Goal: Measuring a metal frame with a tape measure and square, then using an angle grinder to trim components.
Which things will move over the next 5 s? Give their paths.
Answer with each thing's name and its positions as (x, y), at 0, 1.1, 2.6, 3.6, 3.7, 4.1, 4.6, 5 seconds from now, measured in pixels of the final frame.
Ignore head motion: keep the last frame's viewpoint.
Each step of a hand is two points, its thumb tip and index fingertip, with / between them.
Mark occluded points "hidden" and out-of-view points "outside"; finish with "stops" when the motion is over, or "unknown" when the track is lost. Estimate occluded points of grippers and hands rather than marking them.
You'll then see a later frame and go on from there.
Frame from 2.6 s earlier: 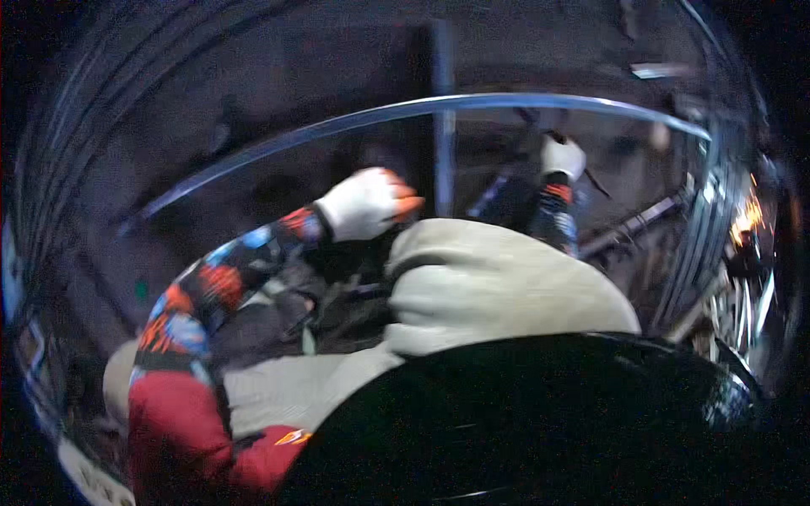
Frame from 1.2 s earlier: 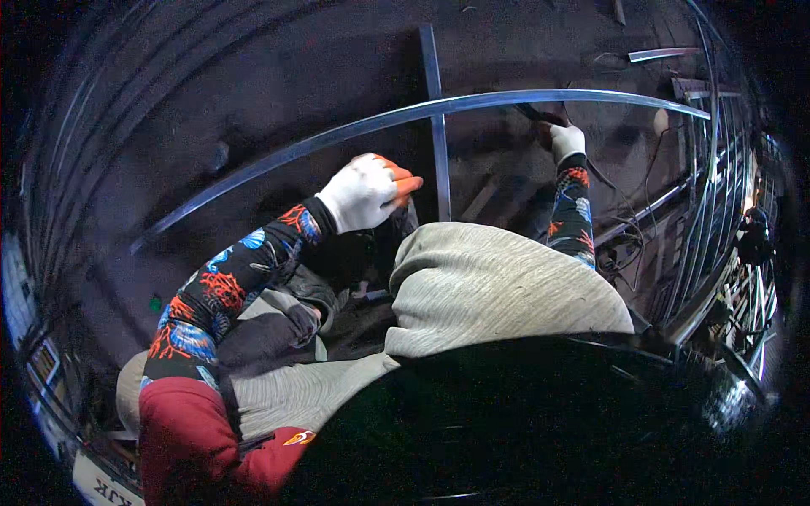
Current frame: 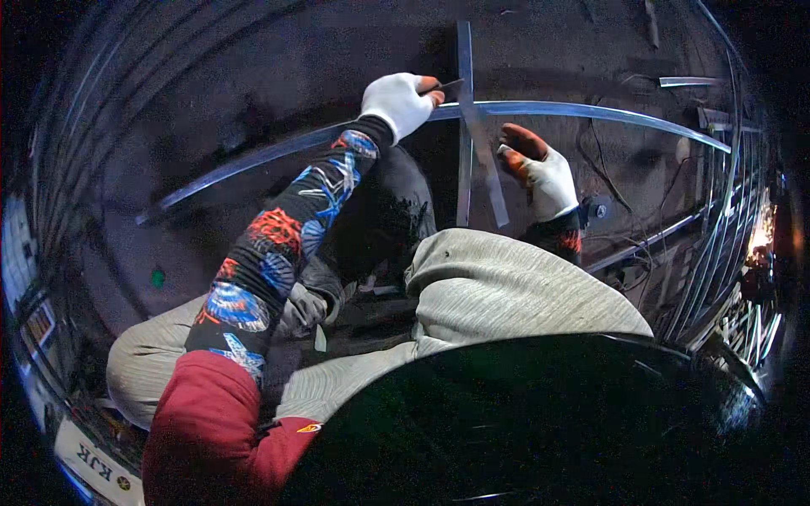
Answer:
small white chalk piece: (502, 148) (492, 112) (515, 127) hidden hidden hidden hidden hidden
left hand: (442, 95)/(430, 86) (459, 99)/(440, 88) stops
right hand: (507, 149)/(507, 130) (497, 119)/(499, 109) (528, 138)/(517, 124) (526, 145)/(524, 134) (529, 145)/(522, 135) (528, 145)/(519, 132) (525, 142)/(520, 138) (533, 145)/(532, 140)

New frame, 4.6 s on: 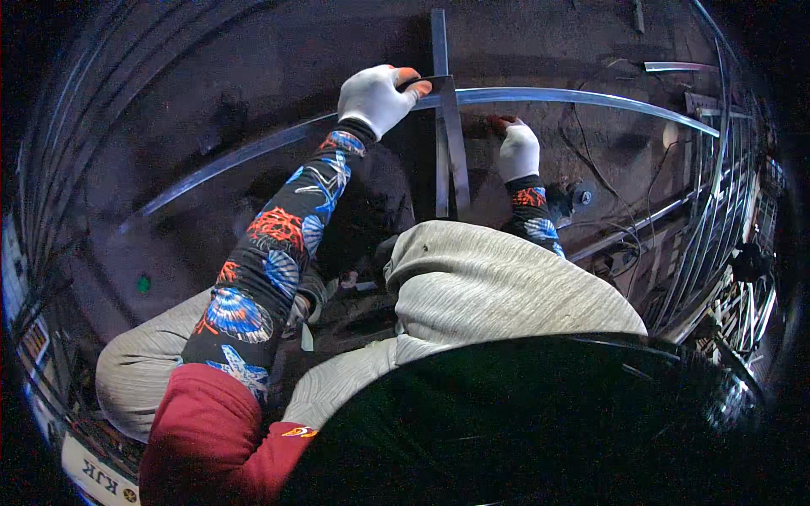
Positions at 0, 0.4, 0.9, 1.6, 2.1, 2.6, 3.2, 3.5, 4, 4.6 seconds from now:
small white chalk piece: hidden hidden hidden hidden hidden hidden hidden (501, 122) (475, 118) (464, 93)
right hand: (505, 129)/(500, 125) (513, 132)/(513, 127) (513, 131)/(512, 131) (507, 138)/(504, 136) (522, 128)/(519, 128) (511, 136)/(510, 136) (517, 140)/(511, 133) (501, 127)/(504, 114) (482, 118)/(482, 106) (473, 100)/(475, 90)

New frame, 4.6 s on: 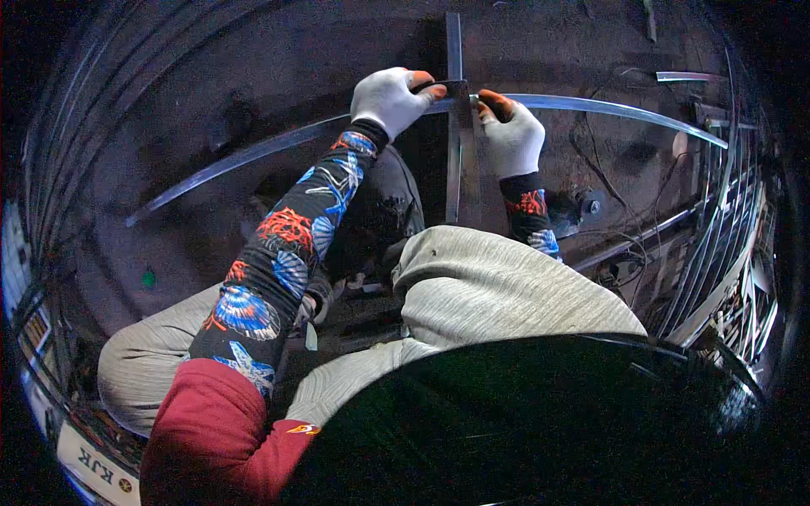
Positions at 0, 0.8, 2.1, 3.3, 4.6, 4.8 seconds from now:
steel try square: (466, 134) (463, 134) (454, 128) (440, 119) (447, 124) (448, 124)
left hand: (445, 91)/(426, 81) (445, 91)/(423, 79) (403, 83)/(400, 79) (402, 87)/(387, 85) (401, 86)/(396, 77) (401, 89)/(397, 80)
right hand: (484, 106)/(485, 96) (488, 146)/(486, 141) (462, 143)/(467, 137) (452, 136)/(457, 131) (456, 139)/(456, 135) (456, 140)/(457, 137)

